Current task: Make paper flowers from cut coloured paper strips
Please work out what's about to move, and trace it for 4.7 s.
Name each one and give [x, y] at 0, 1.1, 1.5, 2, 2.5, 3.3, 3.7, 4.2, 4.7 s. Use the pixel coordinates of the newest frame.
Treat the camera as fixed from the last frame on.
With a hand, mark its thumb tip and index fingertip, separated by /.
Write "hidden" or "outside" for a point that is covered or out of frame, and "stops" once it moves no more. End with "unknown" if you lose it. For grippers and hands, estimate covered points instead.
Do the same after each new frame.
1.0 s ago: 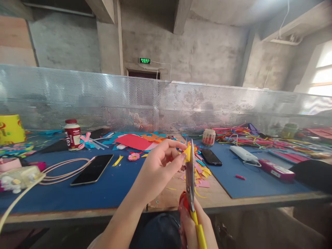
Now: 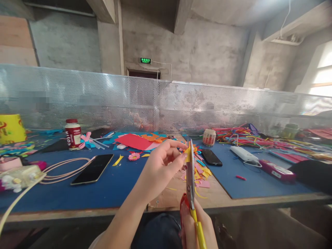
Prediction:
scissors with yellow and red handles: [191, 198] [187, 162] [161, 159] [152, 167] stops
small folded yellow paper piece: [188, 152] [156, 139] [144, 137] [148, 148] [147, 153] [146, 153] [151, 147] stops
left hand: [185, 156]/[187, 150] [156, 140]/[155, 139] [145, 138]/[144, 138] [148, 148]/[149, 148] [150, 151]/[149, 153] [149, 151]/[148, 153] [146, 142]/[148, 146] [149, 144]/[150, 145] [150, 145]/[149, 146]
right hand: [181, 199]/[181, 217] [181, 159]/[184, 170] [163, 157]/[166, 154] [155, 147]/[155, 146] [152, 151]/[150, 151] [148, 153]/[147, 152] [152, 146]/[153, 149] [153, 146]/[151, 143] [152, 148]/[150, 145]

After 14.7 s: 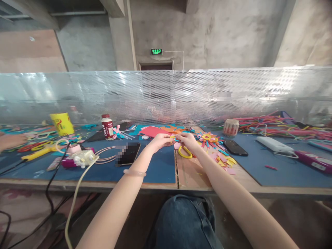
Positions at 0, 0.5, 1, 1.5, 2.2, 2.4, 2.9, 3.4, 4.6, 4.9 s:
left hand: [175, 140]/[175, 139] [175, 139]/[174, 139] [175, 139]/[174, 139] [176, 140]/[174, 141] [174, 137]/[173, 138] [170, 132]/[173, 139] [169, 133]/[171, 138] [171, 135]/[172, 136] [175, 139]/[175, 138] [175, 137]/[174, 137]

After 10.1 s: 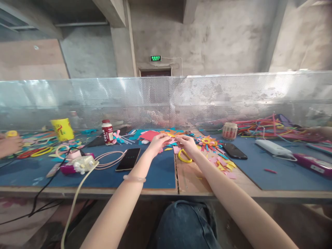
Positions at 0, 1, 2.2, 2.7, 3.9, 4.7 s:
left hand: [171, 137]/[170, 137] [171, 137]/[170, 138] [172, 139]/[172, 140] [173, 138]/[176, 138] [174, 141]/[174, 143] [174, 142]/[173, 145]

